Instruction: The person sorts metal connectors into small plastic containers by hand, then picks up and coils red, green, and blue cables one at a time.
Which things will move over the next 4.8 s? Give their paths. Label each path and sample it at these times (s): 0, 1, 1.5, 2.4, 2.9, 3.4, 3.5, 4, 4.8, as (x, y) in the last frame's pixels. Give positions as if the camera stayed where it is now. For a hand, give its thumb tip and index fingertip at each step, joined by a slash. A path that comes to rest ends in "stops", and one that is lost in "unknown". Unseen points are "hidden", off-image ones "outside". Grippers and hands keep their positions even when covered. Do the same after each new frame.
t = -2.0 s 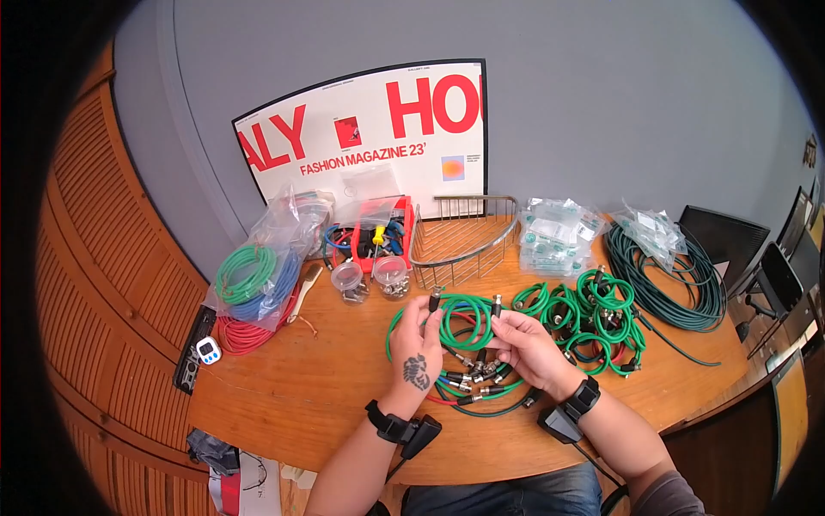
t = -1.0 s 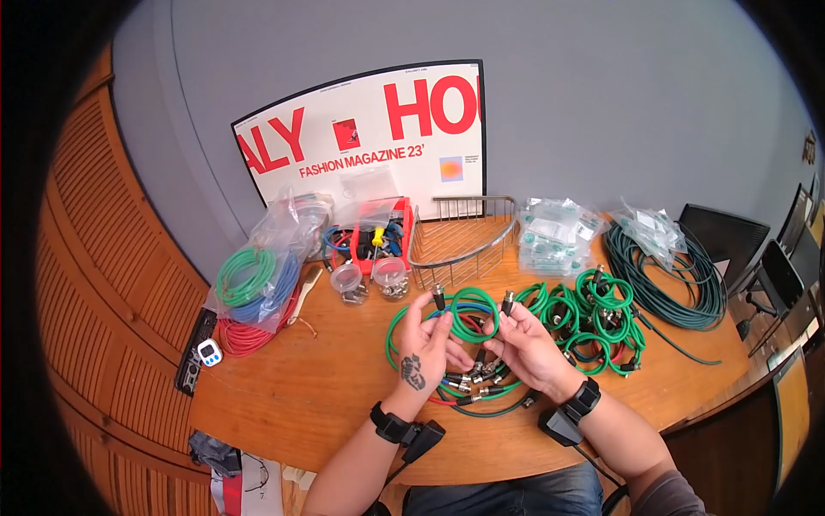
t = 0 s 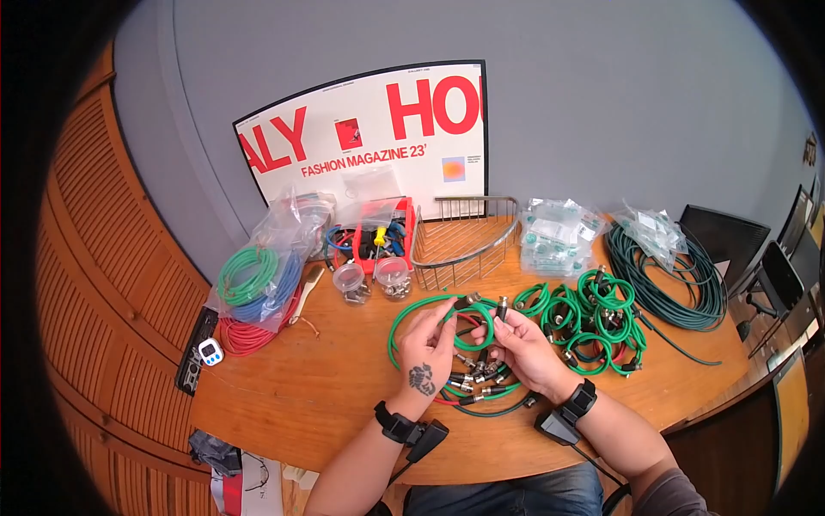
green cable with metal connectors: (470, 324) (470, 334) (465, 324) (466, 326) (486, 329) (497, 332) (495, 332) (504, 322) (508, 317)
left hand: (453, 323)/(451, 300) (454, 326)/(453, 312) (444, 323)/(442, 312) (451, 323)/(448, 314) (463, 324)/(460, 313) (471, 337)/(484, 326) (470, 335)/(484, 323) (467, 327)/(476, 319) (464, 324)/(471, 314)
right hand: (498, 322)/(483, 315) (488, 326)/(479, 311) (496, 322)/(490, 309) (476, 358)/(481, 301) (493, 327)/(485, 306) (509, 317)/(498, 301) (509, 317)/(497, 301) (514, 311)/(504, 299) (523, 306)/(510, 286)

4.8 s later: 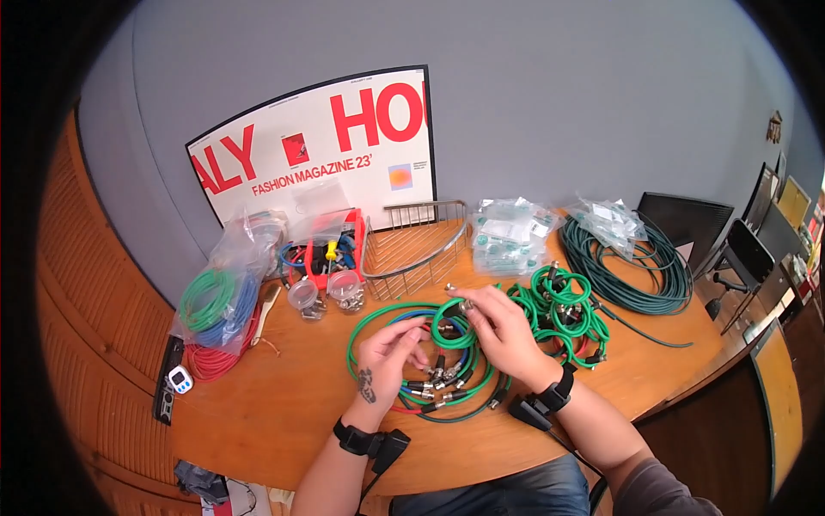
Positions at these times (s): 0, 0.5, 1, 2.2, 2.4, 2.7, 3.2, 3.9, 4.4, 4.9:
green cable with metal connectors: (455, 324) (549, 362) (550, 369) stops
green cable with metal connectors: hidden (423, 354) (421, 353) (418, 311) (414, 293) (426, 298) (415, 305) (417, 314) (417, 317) (415, 326)
left hand: (415, 333)/(423, 322) (398, 332)/(408, 322) (375, 336)/(370, 334) (357, 307)/(352, 309) (364, 313)/(357, 311) (393, 322)/(396, 319) (398, 324)/(405, 315) (396, 327)/(388, 319) (404, 325)/(404, 316) (402, 330)/(404, 319)
right hand: (472, 310)/(457, 291) (560, 357)/(544, 346) (498, 353)/(484, 342) (472, 297)/(484, 302) (470, 295)/(474, 284) (464, 297)/(472, 274) (441, 331)/(432, 315) (442, 324)/(426, 323) (441, 325)/(426, 313) (446, 323)/(438, 301)

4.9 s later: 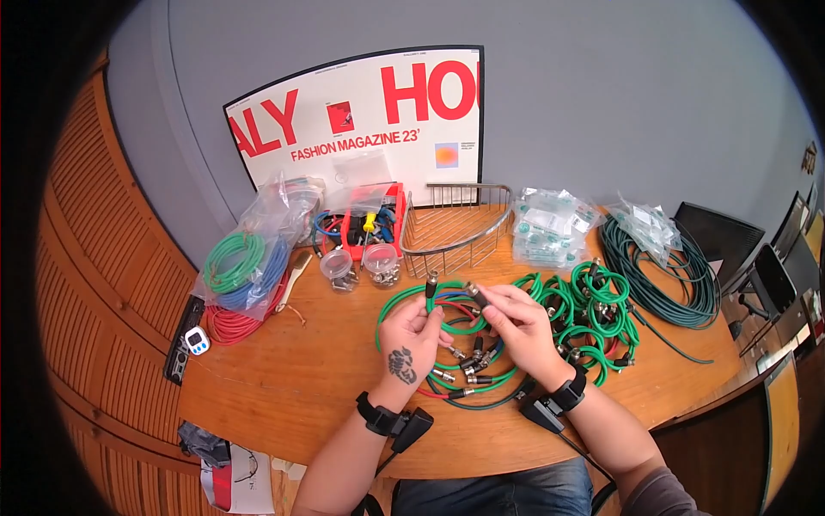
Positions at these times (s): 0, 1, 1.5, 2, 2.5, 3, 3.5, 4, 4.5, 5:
green cable with metal connectors: (454, 307) (463, 303) (464, 314) (470, 313) (474, 313) (477, 318) (460, 336) (518, 297) (579, 328) hidden
left hand: (440, 310)/(442, 299) (445, 310)/(448, 302) (447, 315)/(451, 304) (453, 316)/(459, 310) (443, 309)/(445, 293) (463, 325)/(458, 298) (451, 320)/(447, 306) (460, 321)/(453, 298) (444, 317)/(451, 306) (402, 301)/(401, 295)
right hand: (487, 307)/(481, 284) (475, 330)/(477, 276) (476, 331)/(473, 280) (481, 319)/(478, 281) (492, 304)/(480, 291) (491, 305)/(478, 288) (476, 322)/(465, 305) (541, 288)/(532, 266) (600, 315)/(589, 306) (550, 323)/(547, 317)

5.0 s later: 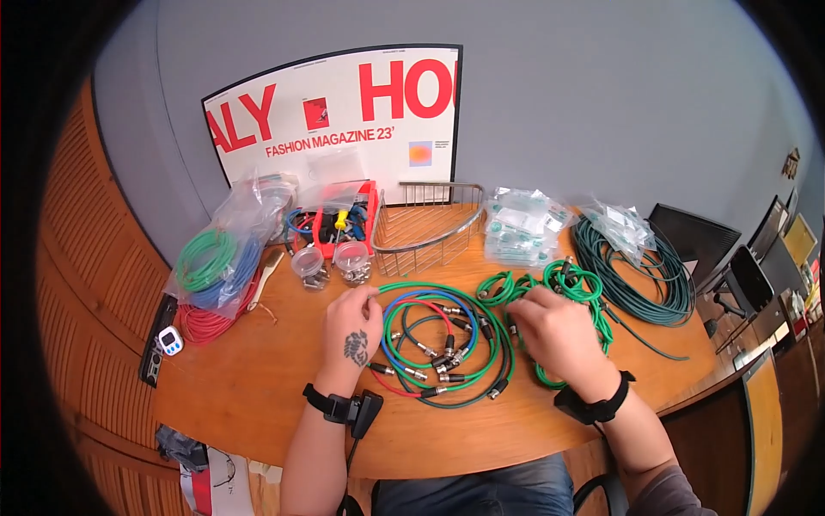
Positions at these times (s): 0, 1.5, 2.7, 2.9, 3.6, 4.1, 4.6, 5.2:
blue cable with metal connectors: (431, 333) (420, 276) (421, 300) (418, 300) (423, 305) (416, 296) (425, 298) (443, 320)
left hand: (373, 298)/(372, 293) (392, 293)/(393, 286) (407, 302)/(405, 285) (401, 302)/(401, 287) (407, 304)/(405, 287) (399, 299)/(400, 287) (409, 304)/(415, 294) (420, 317)/(424, 301)
right hand: (522, 320)/(519, 314) (454, 309)/(446, 283) (450, 296)/(440, 277) (448, 301)/(439, 281) (446, 308)/(444, 300) (436, 323)/(440, 264) (441, 315)/(437, 274) (446, 309)/(439, 293)

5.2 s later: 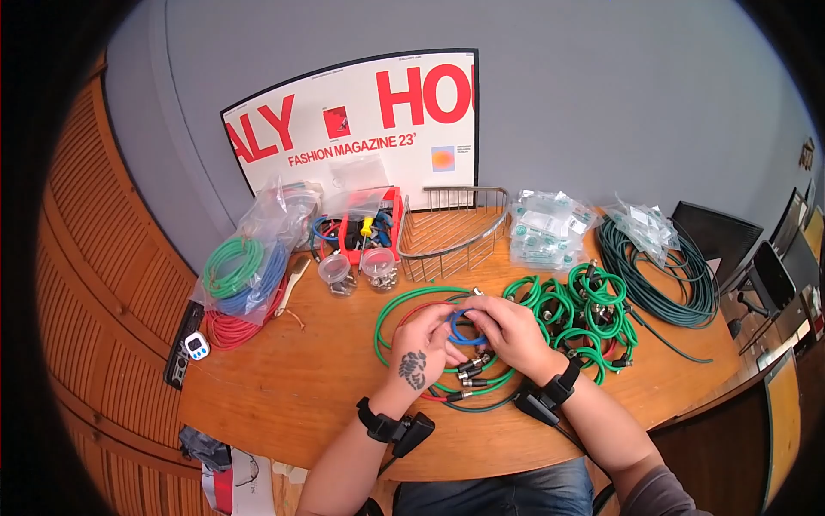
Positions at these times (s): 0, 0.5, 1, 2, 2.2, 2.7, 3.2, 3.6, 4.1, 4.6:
blue cable with metal connectors: (469, 325) (476, 319) (507, 289) (619, 355) (614, 361) stops
red cable with metal connectors: (432, 351) (432, 351) (432, 351) (432, 351) (432, 351) (440, 347) (432, 329) (444, 296) (446, 255) (449, 283)
left hand: (446, 322)/(450, 307) (453, 323)/(461, 298) (434, 309)/(441, 287) (413, 306)/(421, 297) (406, 302)/(413, 294) (411, 326)/(400, 322) (405, 303)/(405, 298) (407, 296)/(408, 285) (423, 299)/(429, 293) (417, 300)/(417, 292)
right hand: (471, 315)/(464, 300) (486, 296)/(471, 296) (533, 279)/(517, 261) (630, 345)/(627, 337) (632, 353)/(627, 342) (553, 356)/(544, 346) (473, 330)/(468, 299) (498, 283)/(497, 274) (490, 288)/(479, 267) (472, 304)/(460, 309)

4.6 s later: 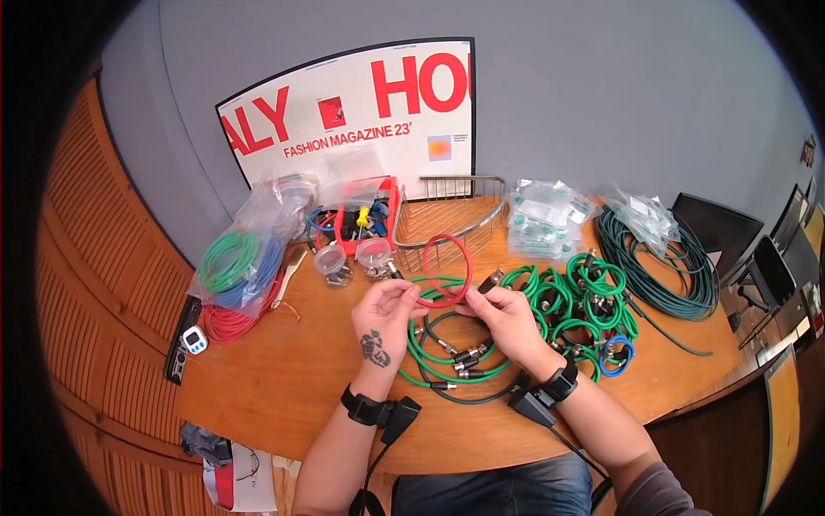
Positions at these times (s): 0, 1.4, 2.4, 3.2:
red cable with metal connectors: (445, 272) (502, 311) (448, 276) (461, 262)
left hand: (413, 290)/(412, 281) (474, 359)/(487, 340) (393, 277)/(396, 280) (427, 293)/(434, 290)
right hand: (467, 294)/(456, 299) (496, 274)/(482, 280) (475, 288)/(464, 301) (472, 291)/(459, 301)

